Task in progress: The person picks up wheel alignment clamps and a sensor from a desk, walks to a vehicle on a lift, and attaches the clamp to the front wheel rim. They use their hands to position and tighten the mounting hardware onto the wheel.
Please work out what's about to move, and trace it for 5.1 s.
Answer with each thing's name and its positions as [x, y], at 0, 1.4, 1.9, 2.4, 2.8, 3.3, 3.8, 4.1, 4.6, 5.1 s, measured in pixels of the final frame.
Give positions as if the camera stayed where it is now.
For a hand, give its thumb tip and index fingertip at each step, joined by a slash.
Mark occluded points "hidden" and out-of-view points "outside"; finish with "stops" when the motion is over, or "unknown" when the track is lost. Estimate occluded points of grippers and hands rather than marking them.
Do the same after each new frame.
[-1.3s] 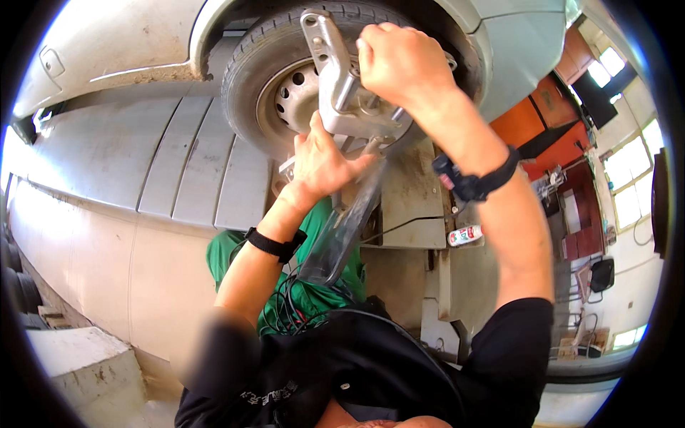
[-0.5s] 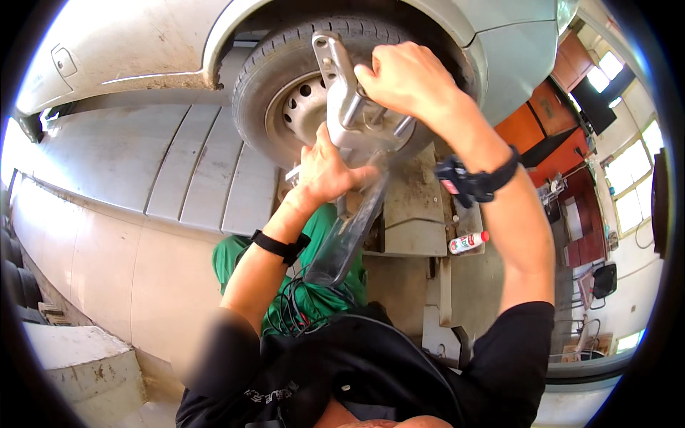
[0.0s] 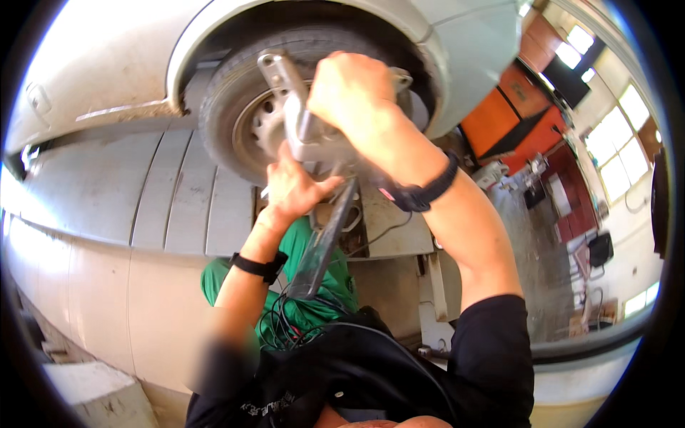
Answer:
left hand: [337, 181]/[285, 138] [340, 179]/[287, 138] [339, 178]/[287, 139] [341, 182]/[288, 142] [345, 180]/[296, 147] [339, 177]/[292, 147] [340, 182]/[294, 155] stops
right hand: [326, 87]/[334, 83] [321, 91]/[315, 75] [322, 85]/[334, 74] [328, 77]/[341, 76] [330, 88]/[330, 75] [328, 96]/[331, 81] [326, 79]/[337, 75] [325, 99]/[326, 88] [327, 89]/[331, 85] [320, 89]/[333, 82]

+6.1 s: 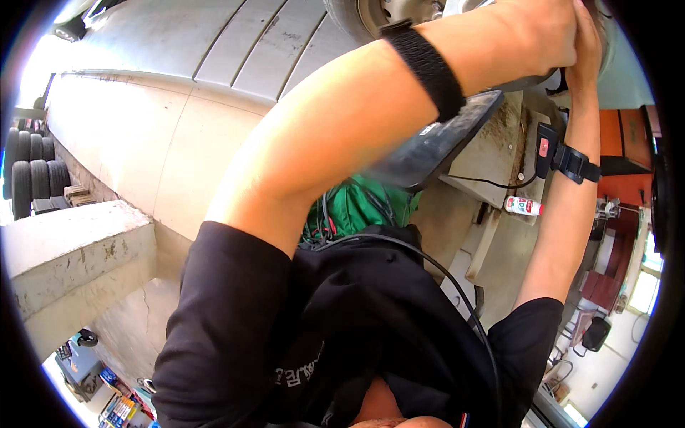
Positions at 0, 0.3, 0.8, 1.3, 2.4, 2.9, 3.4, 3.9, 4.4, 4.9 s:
silver wheel alignment clamp with black knob and target plate: [471, 37] [477, 80] [478, 40] [486, 47] [495, 42] [490, 46] [484, 45] [481, 50] [476, 46] [470, 48]
left hand: [569, 34]/[559, 8] [566, 39]/[558, 30] [535, 27]/[538, 13] [551, 22]/[551, 20] [523, 27]/[548, 23] [554, 38]/outside [547, 36]/[552, 8] [471, 29]/outside [466, 52]/outside [469, 66]/[429, 31]
right hand: outside [575, 26]/[580, 15] outside [576, 4]/[565, 8] [572, 3]/[552, 7] [573, 4]/[550, 3] outside/[552, 1] [507, 2]/outside [515, 14]/outside outside

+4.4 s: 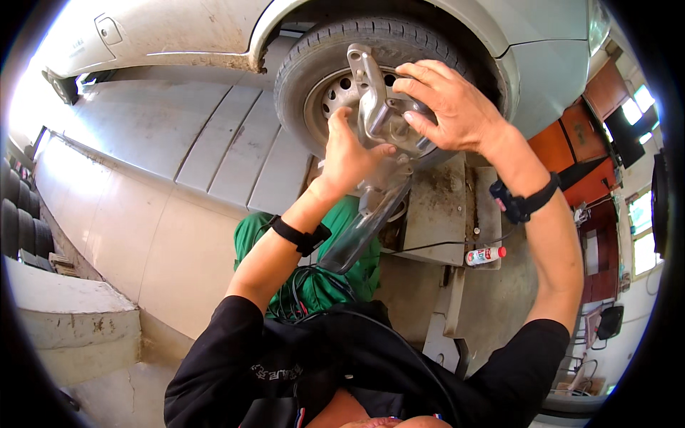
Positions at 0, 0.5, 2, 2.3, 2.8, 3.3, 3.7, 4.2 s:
left hand: [388, 147]/[351, 111] [394, 157]/[361, 135] [400, 152]/[360, 131] [395, 147]/[355, 129] [402, 153]/[362, 134] [400, 151]/[362, 131] [396, 153]/[361, 134] [393, 150]/[359, 133]
right hand: [409, 110]/[405, 86] [403, 89]/[415, 83] [412, 96]/[406, 82] [393, 69]/[406, 68] [399, 67]/[409, 74] [412, 91]/[405, 75] [405, 89]/[420, 78] [398, 80]/[407, 76]

